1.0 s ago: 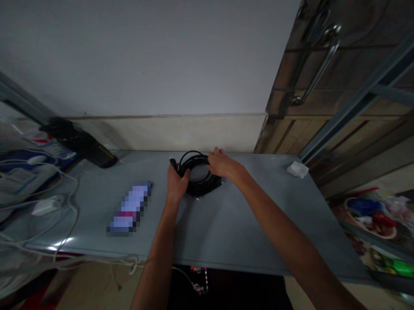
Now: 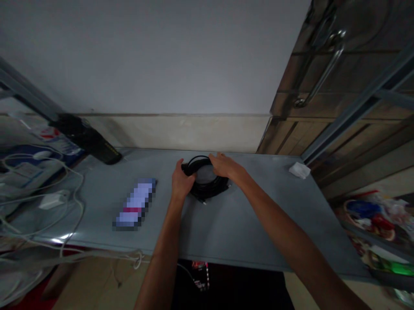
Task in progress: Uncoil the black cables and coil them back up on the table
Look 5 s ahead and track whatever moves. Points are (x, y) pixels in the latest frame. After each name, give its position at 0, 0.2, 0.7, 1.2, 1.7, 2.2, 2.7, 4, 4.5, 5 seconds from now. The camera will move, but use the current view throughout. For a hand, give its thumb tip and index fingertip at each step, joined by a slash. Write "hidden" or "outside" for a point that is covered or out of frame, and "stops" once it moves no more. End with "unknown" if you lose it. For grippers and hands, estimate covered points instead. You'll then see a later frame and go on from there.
bundle of coiled black cables: (206, 179) (206, 179) (217, 181) (224, 188) stops
left hand: (194, 173)/(185, 158) (193, 176)/(185, 158) (205, 169)/(196, 160) (213, 172)/(213, 167) (206, 163)/(208, 165) (187, 159)/(189, 161) (188, 159)/(190, 161) (191, 160)/(191, 161) (192, 161)/(193, 161) (208, 164)/(207, 167)
right hand: (215, 167)/(209, 159) (214, 167)/(209, 158) (204, 210)/(210, 191) (215, 215)/(219, 198) (259, 176)/(255, 180) (272, 167)/(269, 184) (272, 167)/(269, 184) (270, 168)/(269, 185) (238, 199)/(249, 209) (221, 217)/(226, 199)

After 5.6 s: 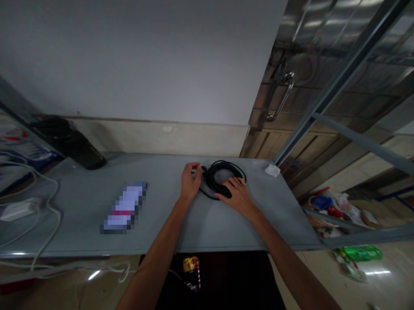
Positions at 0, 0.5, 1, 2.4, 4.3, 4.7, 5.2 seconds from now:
black cable: hidden hidden hidden (273, 162) (264, 234) (221, 204) (187, 213)
bundle of coiled black cables: (224, 179) (235, 175) stops
left hand: (202, 167)/(201, 165) (199, 167)/(198, 165) (200, 168)/(199, 166) (204, 168)/(202, 166) (130, 241)/(122, 235) (165, 207)/(165, 195) (172, 210)/(169, 203)
right hand: (216, 194)/(221, 188) (226, 188)/(233, 183) (230, 187)/(231, 183) (289, 153)/(283, 163) outside/(405, 248) (328, 223)/(302, 222) (186, 238)/(185, 234)

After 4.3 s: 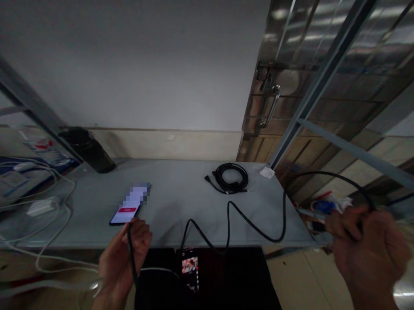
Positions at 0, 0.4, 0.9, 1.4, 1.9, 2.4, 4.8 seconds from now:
black cable: (239, 214) (208, 192) (184, 208) (185, 202) (185, 199) (183, 191) (179, 183)
left hand: (134, 228)/(128, 224) (165, 201)/(166, 192) (172, 206)/(170, 202) (173, 207)/(160, 197) (189, 220)/(195, 213) (184, 207)/(190, 203) (235, 199)/(236, 193)
right hand: (363, 206)/(356, 224) (280, 198)/(266, 201) (183, 232)/(183, 229) (191, 223)/(184, 221) (204, 212)/(194, 203) (221, 189)/(222, 182) (327, 195)/(307, 181)

